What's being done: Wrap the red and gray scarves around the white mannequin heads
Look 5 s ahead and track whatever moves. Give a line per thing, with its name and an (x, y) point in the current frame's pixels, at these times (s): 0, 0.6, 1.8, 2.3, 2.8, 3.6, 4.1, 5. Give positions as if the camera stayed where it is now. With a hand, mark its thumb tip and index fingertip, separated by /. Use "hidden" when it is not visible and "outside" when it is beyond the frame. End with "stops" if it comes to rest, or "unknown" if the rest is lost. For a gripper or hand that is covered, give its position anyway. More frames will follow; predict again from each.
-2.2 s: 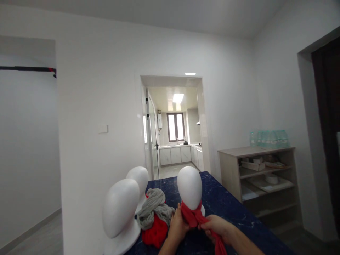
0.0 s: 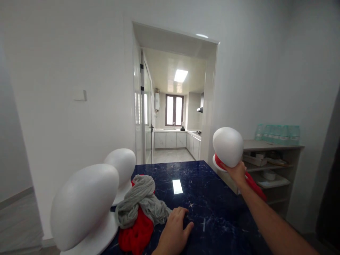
white mannequin head: (227, 149) (200, 160) (209, 162) stops
white mannequin head: (86, 211) (86, 211) (86, 211) (84, 217) (50, 228) (218, 228) outside outside
red scarf: (234, 170) (204, 175) (215, 182) stops
gray scarf: (140, 200) (140, 200) (140, 200) (140, 200) (140, 200) (140, 200) (143, 199) (123, 219)
left hand: (191, 225)/(190, 215) (191, 228)/(191, 219) (144, 228)/(145, 225) (90, 238)/(82, 221) (102, 225)/(91, 209) (201, 220)/(190, 198) (125, 207)/(118, 208) (143, 175)/(143, 168)
right hand: (225, 160)/(233, 160) (206, 177)/(207, 173) (212, 217)/(211, 224) (222, 223)/(210, 208) (217, 221)/(209, 207) (220, 221)/(213, 208) (220, 222)/(211, 210) (213, 228)/(210, 220)

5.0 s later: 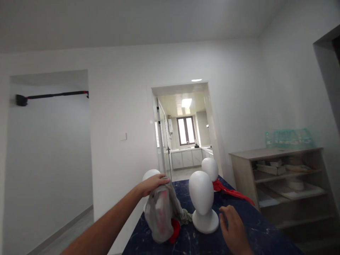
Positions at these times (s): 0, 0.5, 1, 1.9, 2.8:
gray scarf: (162, 208) (174, 227) (179, 220) (188, 229) (218, 162)
left hand: (170, 179)/(169, 177) (179, 225)/(181, 217) (173, 210)/(178, 208) (196, 199)/(199, 203) (187, 160)/(189, 159)
right hand: (219, 215)/(216, 210) (187, 209)/(187, 212) (196, 191)/(196, 200) (197, 254)/(179, 233) (236, 166)/(241, 166)

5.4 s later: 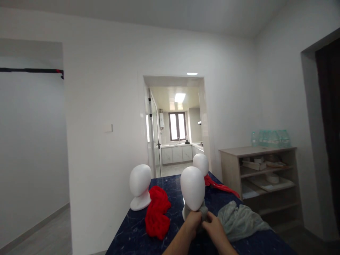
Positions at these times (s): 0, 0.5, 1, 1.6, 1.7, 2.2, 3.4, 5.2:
gray scarf: (223, 218) (225, 217) (206, 219) (197, 220) (197, 218) (189, 225) (188, 218) (203, 221)
left hand: (208, 211)/(207, 210) (206, 214)/(203, 212) (198, 224)/(201, 212) (184, 222)/(186, 216) (187, 219)/(188, 214) (179, 226)/(180, 222) (165, 216)/(170, 216) unknown
right hand: (202, 222)/(200, 218) (212, 217)/(209, 218) (215, 214)/(211, 213) (215, 214)/(211, 213) (214, 215)/(211, 214) (215, 213)/(210, 213) (214, 211)/(209, 209) (214, 234)/(209, 230)

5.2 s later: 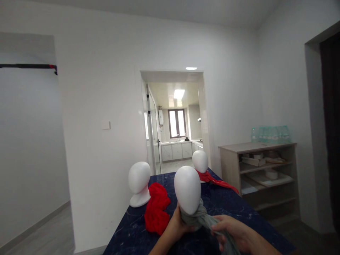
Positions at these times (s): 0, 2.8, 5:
white mannequin head: (139, 182) (139, 182) (149, 174)
gray scarf: (202, 218) (214, 189) (215, 190)
right hand: (213, 231)/(209, 226) (214, 194)/(221, 184) (219, 210)/(223, 207)

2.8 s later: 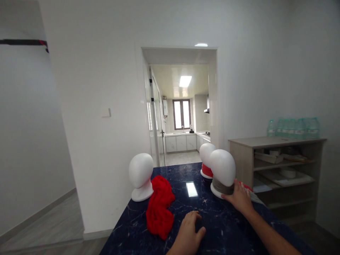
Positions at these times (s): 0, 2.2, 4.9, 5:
white mannequin head: (141, 175) (151, 168) (195, 201) (195, 201)
red scarf: (160, 207) (160, 207) outside (232, 254)
left hand: (203, 232)/(203, 220) (159, 181)/(149, 177) outside outside
right hand: (224, 193)/(232, 182) (232, 213)/(236, 209) (293, 252)/(281, 245) (281, 233)/(276, 232)

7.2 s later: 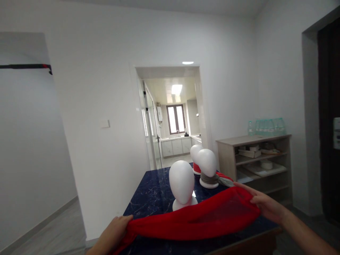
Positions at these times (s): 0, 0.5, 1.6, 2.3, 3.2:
red scarf: (191, 222) (193, 220) (208, 222) (213, 215) (216, 176)
left hand: (124, 227)/(133, 225) (127, 229)/(136, 227) (207, 222)/(206, 186) (214, 219)/(212, 207) (203, 137)/(206, 140)

